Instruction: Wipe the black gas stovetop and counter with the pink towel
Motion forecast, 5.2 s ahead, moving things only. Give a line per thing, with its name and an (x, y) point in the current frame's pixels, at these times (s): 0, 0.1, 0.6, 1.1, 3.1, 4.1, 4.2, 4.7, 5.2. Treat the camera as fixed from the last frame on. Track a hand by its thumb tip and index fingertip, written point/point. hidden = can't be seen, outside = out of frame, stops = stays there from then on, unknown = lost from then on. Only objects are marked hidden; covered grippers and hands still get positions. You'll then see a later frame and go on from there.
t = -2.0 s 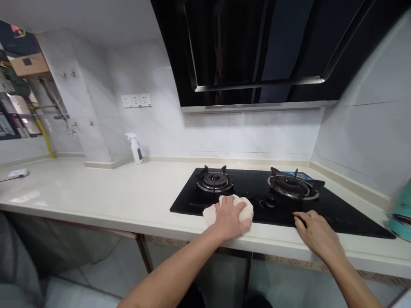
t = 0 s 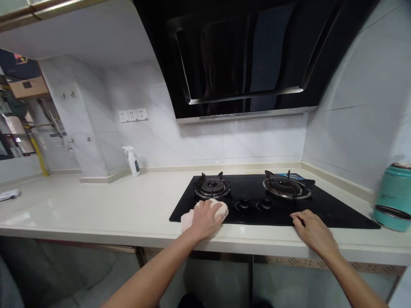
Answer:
pink towel: (204, 215) (211, 211) (222, 214) (263, 225) (205, 216) (214, 217) (211, 219) (217, 223) (271, 223)
left hand: (218, 213)/(219, 203) (226, 207)/(226, 199) (239, 215)/(237, 207) (287, 236)/(290, 228) (215, 206)/(216, 203) (205, 205)/(208, 206) (205, 207)/(210, 206) (202, 205)/(207, 205) (208, 211)/(212, 212)
right hand: (294, 217)/(289, 218) (294, 217)/(289, 217) (296, 214)/(291, 216) (339, 208)/(330, 209) unknown

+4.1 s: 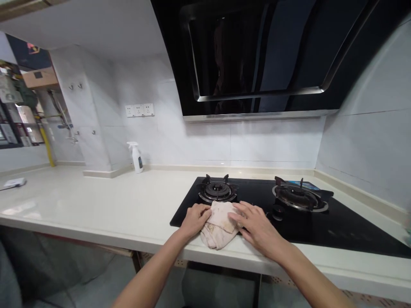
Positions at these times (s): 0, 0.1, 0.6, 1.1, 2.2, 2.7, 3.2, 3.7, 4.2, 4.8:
pink towel: (219, 225) (216, 226) (222, 232) (287, 240) (276, 253) (276, 253) (277, 253) stops
left hand: (210, 211)/(213, 211) (209, 213)/(215, 212) (206, 210)/(212, 210) (213, 217)/(217, 219) (215, 220)/(218, 222) stops
right hand: (244, 228)/(229, 217) (230, 231)/(217, 214) (226, 234)/(223, 220) (304, 203)/(304, 207) (257, 205)/(258, 211) (254, 205)/(254, 210) (254, 203)/(254, 205) (255, 204)/(253, 206) (255, 203)/(253, 205) (258, 205)/(256, 207)

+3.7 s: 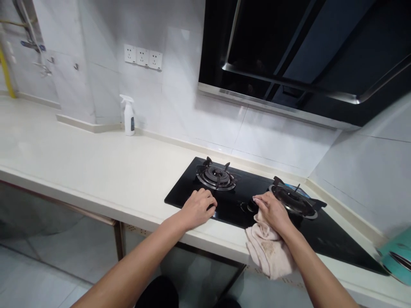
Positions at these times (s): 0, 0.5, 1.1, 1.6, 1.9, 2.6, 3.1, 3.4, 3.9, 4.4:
pink towel: (270, 249) (271, 250) (272, 250) (271, 250) (271, 249) (270, 251) (270, 251) (272, 246) (268, 236) (268, 237)
left hand: (214, 207)/(215, 209) (214, 207)/(215, 209) (214, 208)/(215, 209) (214, 207)/(216, 209) (214, 208)/(216, 209) (214, 208)/(215, 209) (244, 205)/(250, 196) (253, 206)/(253, 199) stops
right hand: (257, 199)/(253, 200) (257, 199)/(253, 199) (259, 201)/(255, 201) (259, 200)/(255, 204) (258, 198)/(255, 201) (262, 206)/(258, 209) (274, 211)/(268, 217) (276, 212)/(268, 218) (275, 216)/(268, 220) (274, 217)/(268, 221)

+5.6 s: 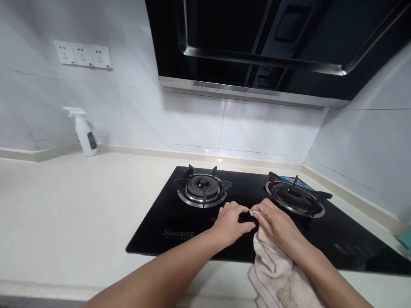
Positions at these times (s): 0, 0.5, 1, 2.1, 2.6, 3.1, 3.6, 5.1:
pink towel: (279, 272) (279, 274) (277, 271) (280, 277) (284, 286) (284, 281) stops
right hand: (256, 214)/(253, 219) (255, 215)/(254, 222) (255, 215)/(253, 222) (258, 222)/(255, 231) (304, 256)/(306, 274) (303, 254)/(303, 272) stops

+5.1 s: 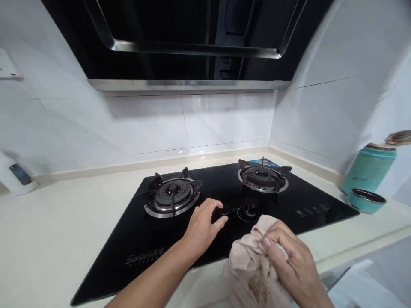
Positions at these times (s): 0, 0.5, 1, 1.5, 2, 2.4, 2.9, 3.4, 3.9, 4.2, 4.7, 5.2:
pink towel: (255, 269) (256, 269) (254, 269) (254, 270) (254, 270) (254, 270) (254, 270) (256, 272) (252, 264) (252, 267) (258, 279) (255, 254)
left hand: (223, 219)/(223, 211) (224, 219)/(224, 213) (224, 219)/(223, 213) (224, 219)/(223, 211) (224, 220)/(222, 210) (224, 219)/(222, 211) (224, 219)/(222, 213) (223, 220)/(221, 209) (225, 224)/(219, 196) (224, 224)/(217, 194) (226, 225)/(219, 197) (226, 225)/(220, 198)
right hand: (266, 238)/(268, 255) (267, 239)/(268, 255) (266, 239)/(268, 255) (266, 239)/(269, 256) (266, 240)/(268, 255) (267, 240)/(270, 256) (267, 241)/(269, 255) (268, 232)/(267, 243) (224, 199)/(223, 202) (219, 207)/(221, 213) (240, 236)/(235, 220) (238, 192)/(242, 191)

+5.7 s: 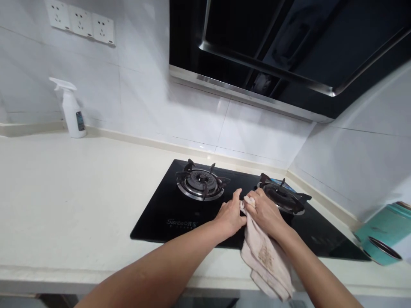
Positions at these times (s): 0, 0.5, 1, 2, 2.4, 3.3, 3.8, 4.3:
pink towel: (265, 253) (283, 256) (269, 239) (275, 186) (257, 185) (256, 204) (295, 267) (344, 287)
left hand: (246, 220)/(241, 190) (248, 222)/(245, 194) (249, 221)/(248, 199) stops
right hand: (248, 202)/(248, 205) (282, 194)/(284, 197) (244, 193)/(245, 196) (294, 139)/(297, 144) (267, 157)/(268, 153) (264, 219)/(271, 230) outside outside/(391, 272)

